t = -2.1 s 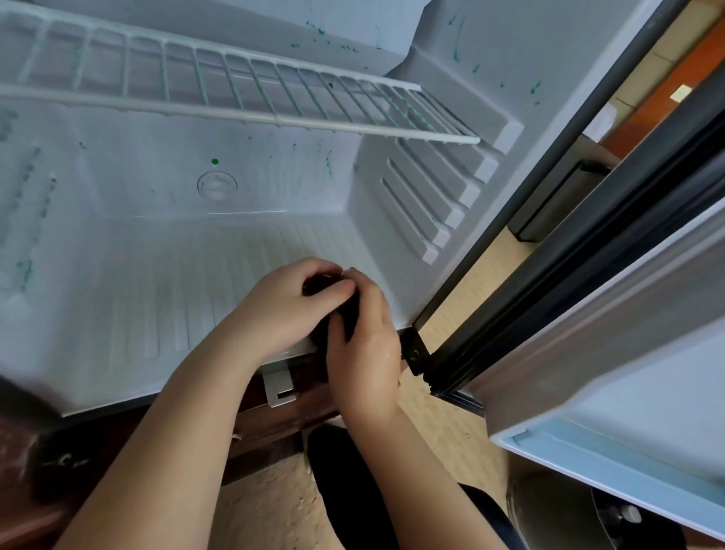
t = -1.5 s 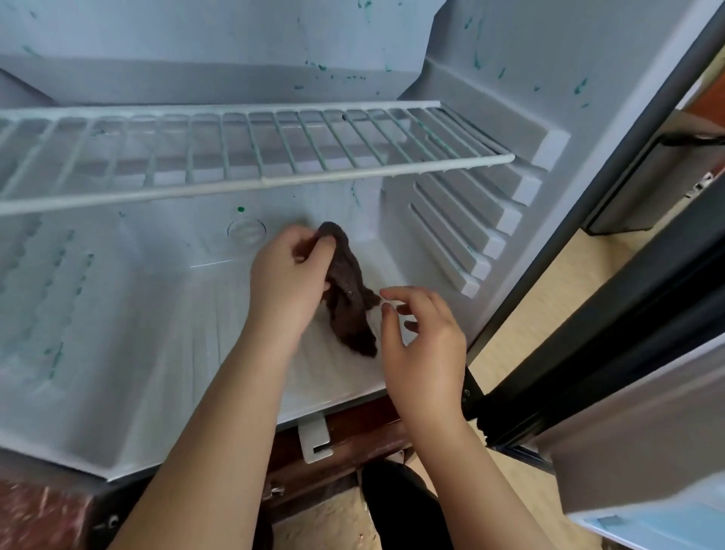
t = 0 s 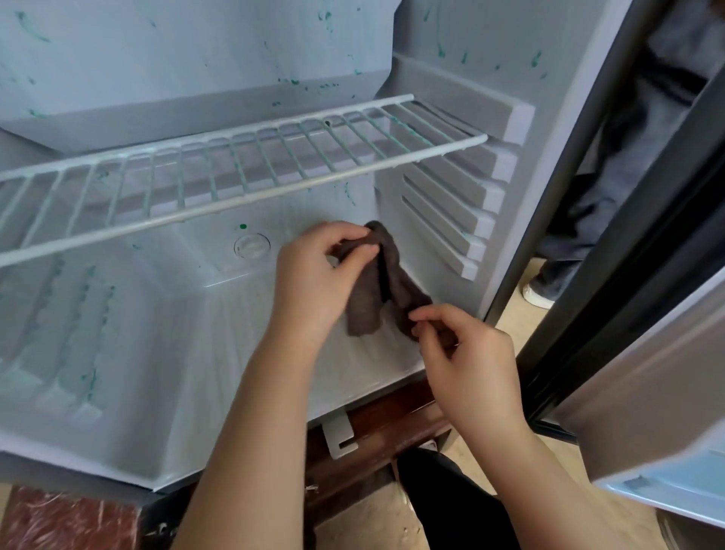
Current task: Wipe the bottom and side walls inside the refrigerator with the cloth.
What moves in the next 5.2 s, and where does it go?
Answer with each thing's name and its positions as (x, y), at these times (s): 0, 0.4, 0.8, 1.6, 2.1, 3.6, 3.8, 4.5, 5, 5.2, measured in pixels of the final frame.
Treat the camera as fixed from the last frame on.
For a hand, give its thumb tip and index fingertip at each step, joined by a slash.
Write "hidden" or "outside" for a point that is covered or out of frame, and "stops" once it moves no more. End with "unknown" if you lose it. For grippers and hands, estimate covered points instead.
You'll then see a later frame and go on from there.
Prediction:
dark brown cloth: (379, 278) (350, 296) (366, 322) (400, 307) (400, 303) (394, 252) (402, 264) (400, 233) (438, 270) (455, 276)
left hand: (371, 245)/(373, 231) (324, 252)/(354, 242) (357, 274)/(367, 265) (413, 273)/(397, 261) (420, 277)/(407, 246) (402, 204)/(408, 200) (414, 230)/(421, 223) (396, 178)/(400, 173) (444, 219)/(448, 215) (466, 236)/(470, 230)
right hand: (420, 323)/(405, 313) (413, 308)/(406, 284) (373, 291)/(378, 266) (430, 252)/(420, 245) (444, 240)/(439, 237) (415, 283)/(404, 275) (414, 290)/(403, 285) (416, 295)/(407, 289) (438, 329)/(428, 320) (441, 330)/(428, 322)

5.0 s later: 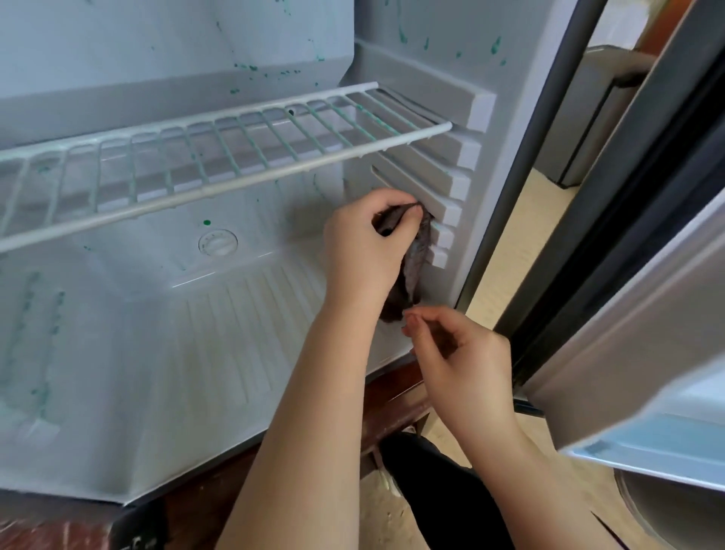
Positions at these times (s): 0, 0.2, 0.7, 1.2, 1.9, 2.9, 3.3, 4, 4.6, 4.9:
dark brown cloth: (410, 259) (427, 264) (367, 284) (288, 350) (284, 352) (371, 318) (354, 256) (385, 224) (423, 264) (350, 255)
left hand: (414, 208)/(418, 203) (436, 223)/(440, 217) (372, 220)/(377, 221) (272, 271)/(280, 274) (261, 305)/(273, 326) (404, 272)/(401, 261) (356, 161)/(351, 167) (388, 141)/(392, 129) (445, 189)/(454, 179) (359, 155)/(356, 154)
right hand: (413, 317)/(402, 309) (416, 319)/(403, 311) (390, 302)/(381, 296) (333, 344)/(321, 337) (364, 302)/(359, 294) (416, 248)/(420, 239) (422, 255)/(412, 243) (424, 262)/(415, 255) (440, 275)/(430, 267) (430, 269)/(420, 262)

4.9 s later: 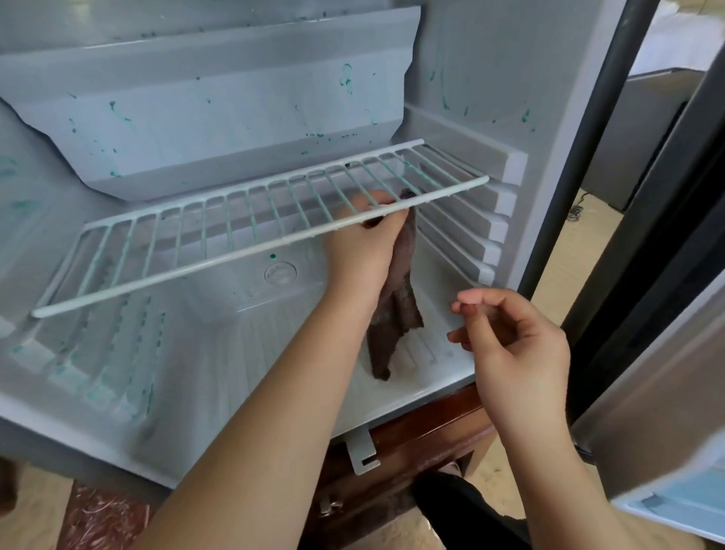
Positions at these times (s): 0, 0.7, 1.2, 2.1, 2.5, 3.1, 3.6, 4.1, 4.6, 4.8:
dark brown cloth: (395, 289) (494, 276) (399, 349) (480, 233) (422, 324) (373, 341) (413, 340) (369, 350) (392, 350) (397, 339)
left hand: (405, 202)/(403, 201) (501, 221)/(508, 216) (395, 283)/(399, 278) (488, 222)/(486, 231) (422, 255)/(422, 253) (351, 277)/(354, 273) (409, 300)/(412, 287) (347, 307)/(352, 306) (391, 307)/(388, 310) (413, 306)/(400, 299)
right hand: (470, 304)/(458, 298) (466, 331)/(455, 332) (457, 319)/(446, 313) (482, 320)/(467, 310) (463, 323)/(450, 314) (416, 335)/(412, 332) (440, 301)/(434, 300) (408, 333)/(402, 317) (410, 291)/(399, 291) (424, 271)/(416, 273)

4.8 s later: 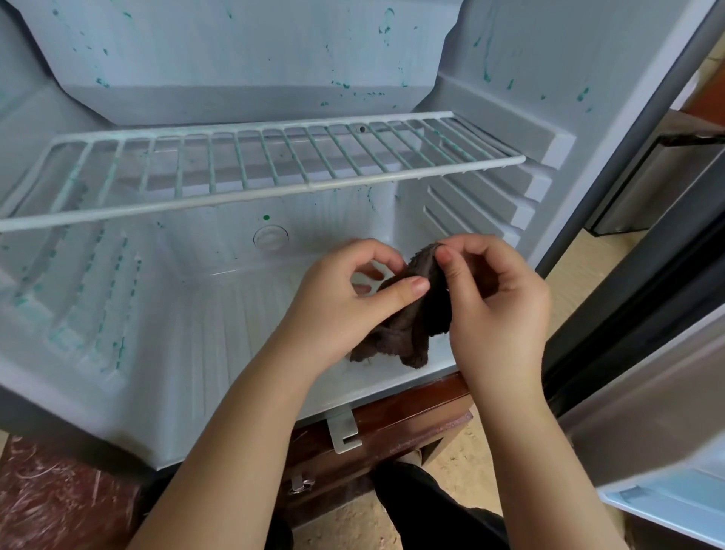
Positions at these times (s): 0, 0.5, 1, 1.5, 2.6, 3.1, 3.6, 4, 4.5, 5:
dark brown cloth: (408, 315) (417, 296) (414, 305) (416, 222) (450, 259) (432, 243) (452, 318) (361, 392) (334, 394) (364, 392)
left hand: (429, 283)/(414, 275) (440, 260)/(425, 246) (440, 259)/(432, 254) (424, 169)/(409, 164) (470, 204)/(474, 194) (451, 183)/(453, 174) (492, 267)/(499, 256) (371, 322)/(374, 318) (354, 310)/(342, 323) (372, 351)/(382, 342)
right hand: (444, 248)/(438, 248) (442, 237)/(450, 231) (469, 236)/(467, 227) (449, 259)/(442, 248) (473, 305)/(466, 293) (466, 309)/(459, 299) (467, 349)/(459, 337) (383, 374)/(379, 363) (371, 375)/(365, 358) (392, 341)/(378, 320)

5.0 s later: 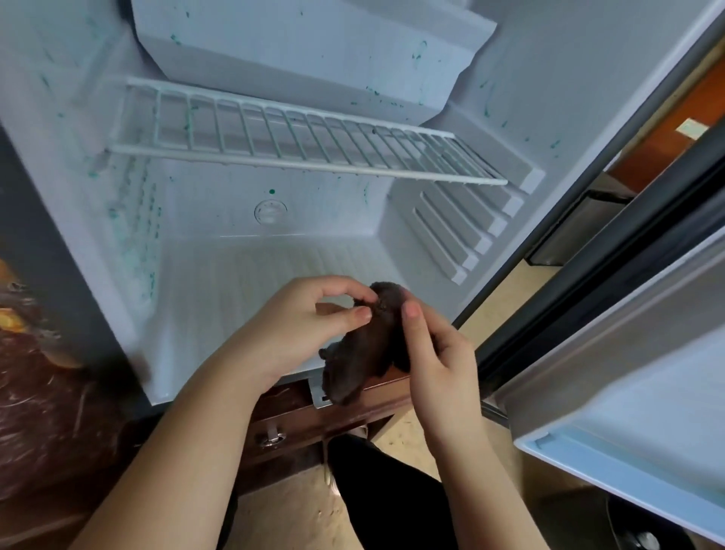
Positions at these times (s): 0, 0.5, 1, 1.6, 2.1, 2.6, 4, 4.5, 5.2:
dark brown cloth: (366, 344) (537, 189) (446, 305) (416, 305) (440, 204) (409, 202) (395, 230) (410, 269) (376, 274)
small thin white stick: hidden hidden (304, 290) (291, 289) (292, 285) (280, 284) (278, 292) (290, 297) (292, 297)
left hand: (374, 313)/(387, 305) (349, 272)/(351, 262) (334, 276)/(343, 278) (326, 267)/(330, 280) (323, 261)/(329, 274) (307, 257)/(314, 269) (293, 280)/(297, 285) (307, 288)/(309, 295) (308, 287)/(310, 294)
right hand: (397, 304)/(382, 288) (542, 228)/(549, 174) (463, 327)/(457, 281) (433, 326)/(424, 291) (430, 236)/(430, 186) (399, 226)/(395, 194) (390, 253)/(382, 234) (396, 286)/(391, 276) (361, 280)/(362, 255)

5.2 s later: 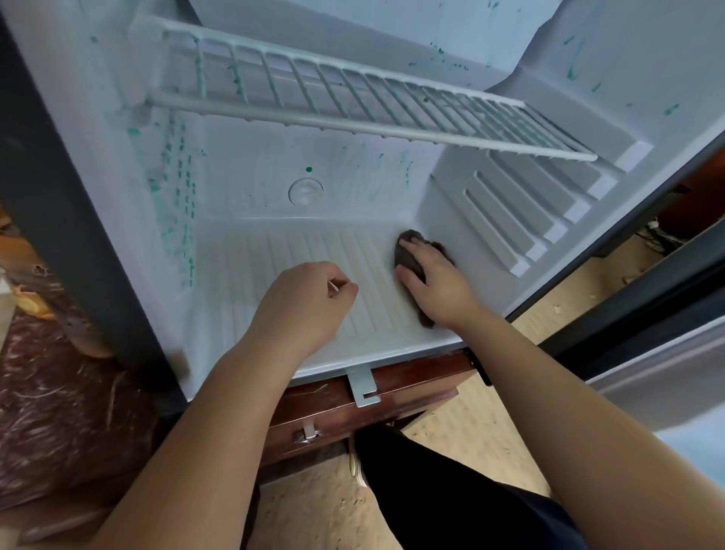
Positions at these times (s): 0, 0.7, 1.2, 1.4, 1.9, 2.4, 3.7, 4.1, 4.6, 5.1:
dark brown cloth: (417, 263) (500, 305) (465, 339) (422, 353) (474, 298) (437, 429) (428, 344) (414, 332) (388, 394) (417, 254)
small thin white stick: (334, 287) (347, 306) (359, 305) (363, 303) (364, 299) (361, 303) (343, 306) (349, 304) (326, 303) (320, 294)
left hand: (352, 277)/(353, 284) (365, 303)/(367, 311) (379, 301)/(380, 308) (382, 300)/(383, 307) (381, 293)/(382, 301) (379, 298)/(379, 305) (364, 299)/(360, 304) (369, 297)/(366, 305) (339, 298)/(346, 308) (327, 284)/(338, 295)
right hand: (401, 269)/(401, 242) (503, 327)/(512, 290) (456, 357)/(459, 331) (416, 383)/(416, 345) (474, 344)/(474, 302) (447, 392)/(436, 362) (457, 309)/(454, 286) (414, 361)/(403, 332) (422, 352)/(412, 332) (391, 253)/(384, 234)

